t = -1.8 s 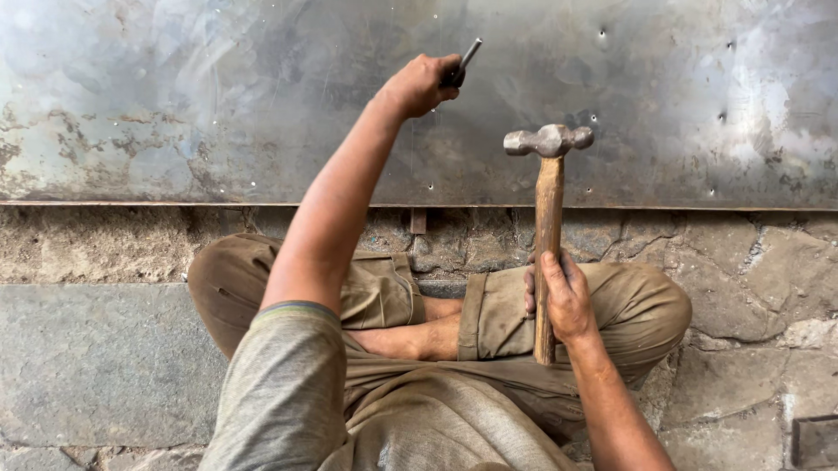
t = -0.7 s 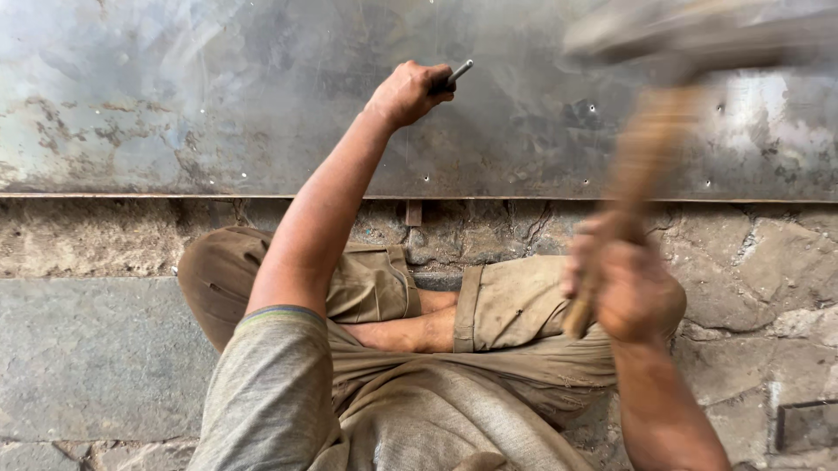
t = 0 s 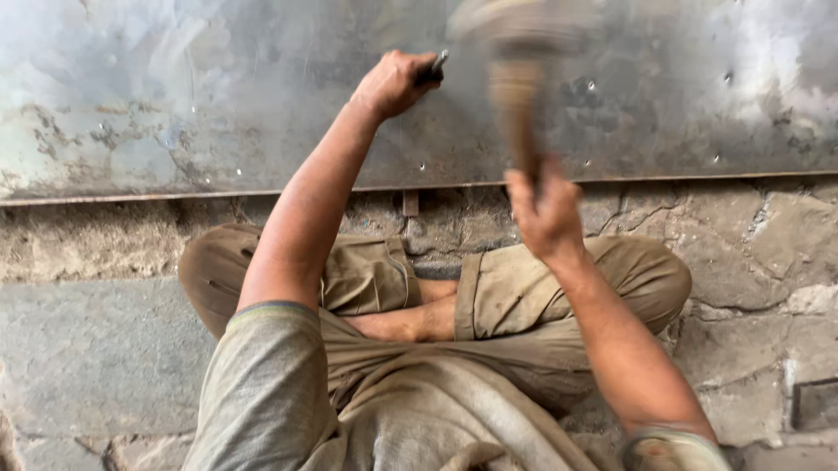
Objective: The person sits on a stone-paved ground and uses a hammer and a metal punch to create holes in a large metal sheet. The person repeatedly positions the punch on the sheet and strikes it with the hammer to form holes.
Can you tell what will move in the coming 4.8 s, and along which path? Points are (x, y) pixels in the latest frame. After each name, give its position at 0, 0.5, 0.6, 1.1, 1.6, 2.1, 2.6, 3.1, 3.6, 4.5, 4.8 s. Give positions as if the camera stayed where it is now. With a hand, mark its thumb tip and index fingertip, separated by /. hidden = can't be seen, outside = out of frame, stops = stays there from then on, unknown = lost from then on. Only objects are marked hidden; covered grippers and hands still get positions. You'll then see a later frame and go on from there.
ball-peen hammer with wooden handle: (521, 111) (567, 167) (561, 171) (547, 168) (751, 179) (646, 60) (541, 7) (571, 42) (464, 167) (732, 144) outside
thin metal punch: (435, 65) outside outside outside outside outside outside outside outside outside outside
left hand: (438, 82)/(435, 73) outside outside outside outside outside outside outside outside outside outside
right hand: (530, 166)/(517, 158) (565, 212)/(540, 218) (559, 213)/(534, 220) (547, 210)/(524, 215) (815, 203)/(752, 125) (614, 143)/(583, 138) (534, 51)/(529, 72) (568, 109)/(558, 123) (470, 219)/(490, 207) (722, 158)/(699, 118) (543, 35)/(539, 60)

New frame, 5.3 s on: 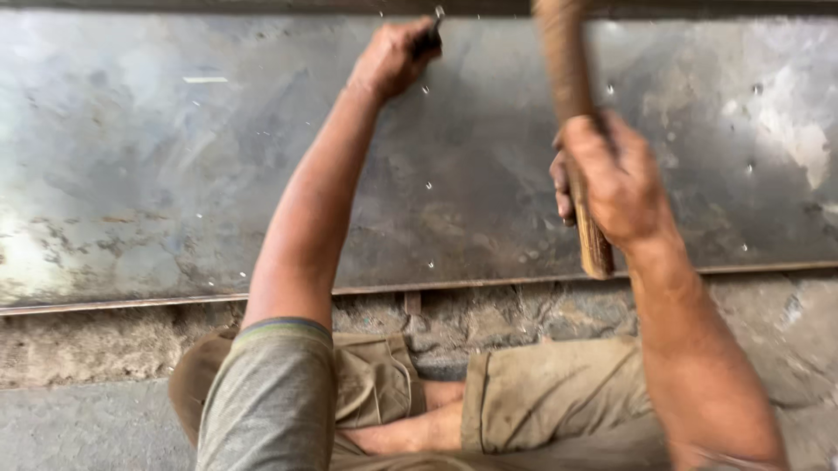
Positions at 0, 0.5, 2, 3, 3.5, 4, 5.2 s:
ball-peen hammer with wooden handle: (574, 98) (528, 234) (490, 401) (490, 401) (490, 401) (490, 381) (536, 284)
thin metal punch: (431, 29) (420, 11) (82, 268) (281, 258) (332, 263) (396, 206) (424, 222)
large grey metal sheet: (429, 152) (429, 152) (385, 200) (467, 200) stops
left hand: (440, 46)/(432, 34) (436, 24)/(429, 17) (113, 274)/(122, 283) (296, 265)/(296, 271) (331, 254)/(341, 246) (410, 218)/(399, 214) (427, 227)/(421, 223)
right hand: (564, 117)/(549, 136) (542, 268)/(535, 300) (571, 253)/(567, 255) (641, 248)/(634, 245) (507, 392)/(519, 380) (469, 373)/(468, 374) (534, 327)/(526, 324)

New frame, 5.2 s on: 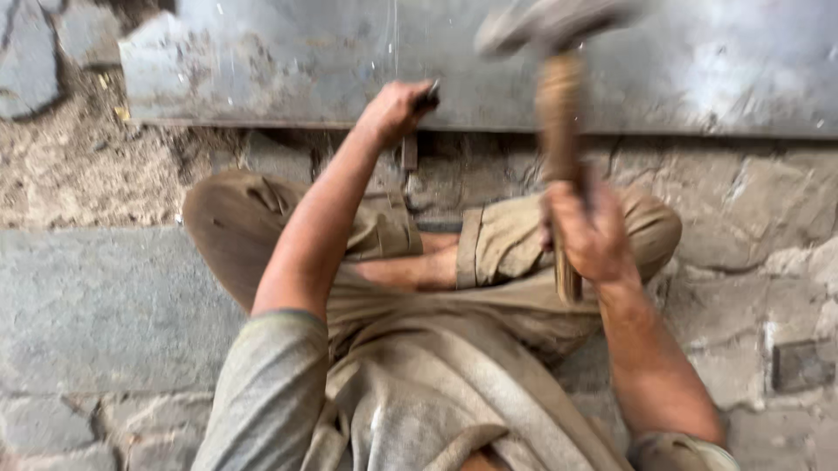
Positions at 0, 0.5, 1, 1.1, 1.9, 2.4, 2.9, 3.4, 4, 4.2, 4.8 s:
ball-peen hammer with wooden handle: (560, 137) (502, 205) (468, 271) (468, 271) (468, 271) (468, 271) (470, 274) (481, 253) (550, 193) (549, 205) (552, 149)
thin metal punch: (429, 94) (365, 70) (255, 143) (256, 141) (276, 135) (282, 135) (287, 144) (290, 136) outside outside outside
large grey metal sheet: (484, 59) (484, 59) (484, 60) (486, 59) (501, 58) (500, 52) (508, 57) (497, 65) (505, 17) stops
left hand: (433, 99)/(426, 96) (386, 83)/(388, 72) (278, 135)/(278, 138) (276, 134)/(268, 133) (298, 141)/(299, 152) (303, 143)/(306, 157) (307, 140)/(308, 155) (306, 137)/(302, 149) outside outside outside
right hand: (551, 188)/(540, 188) (505, 222)/(493, 225) (486, 183)/(504, 152) (495, 165)/(508, 150) (509, 164)/(517, 154) (510, 160)/(518, 146) (450, 266)/(478, 244) (468, 240)/(464, 245) (528, 236)/(530, 209) (523, 236)/(526, 214) (527, 185)/(532, 167)

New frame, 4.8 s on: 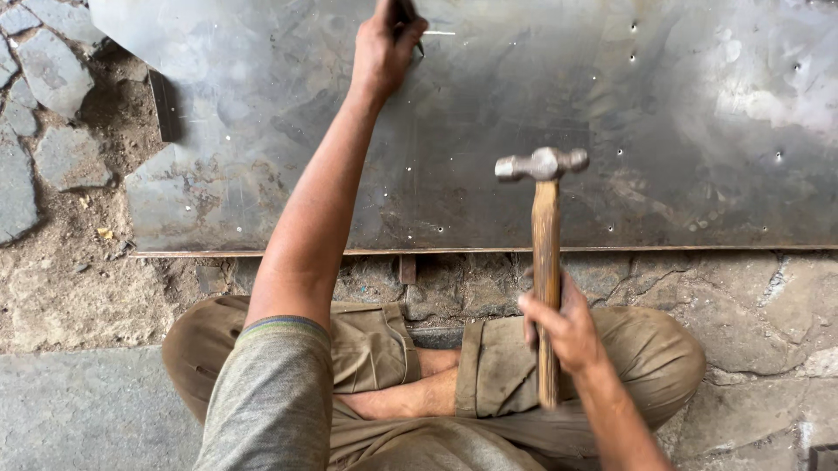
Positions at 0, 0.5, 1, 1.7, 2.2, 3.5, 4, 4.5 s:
ball-peen hammer with wooden handle: (546, 259) (577, 105) (534, 112) (484, 343) stops
thin metal punch: (411, 24) (454, 27) (445, 34) (310, 233) (309, 230) (324, 237) (303, 212) (392, 198)
large grey metal sheet: (484, 120) (484, 120) (484, 120) (501, 158) (492, 163) (500, 169) (501, 188) (501, 188)
left hand: (422, 21)/(408, 14) (451, 49)/(435, 37) (445, 48)/(433, 34) (316, 252)/(299, 233) (309, 248)/(293, 240) (324, 257)/(308, 242) (312, 220)/(317, 207) (406, 206)/(393, 198)
right hand: (523, 297)/(528, 275) (532, 125)/(526, 140) (533, 142)/(528, 162) (474, 337)/(501, 340) (509, 243)/(513, 234) (521, 240)/(519, 229) (488, 341)/(512, 315) (477, 360)/(471, 357)

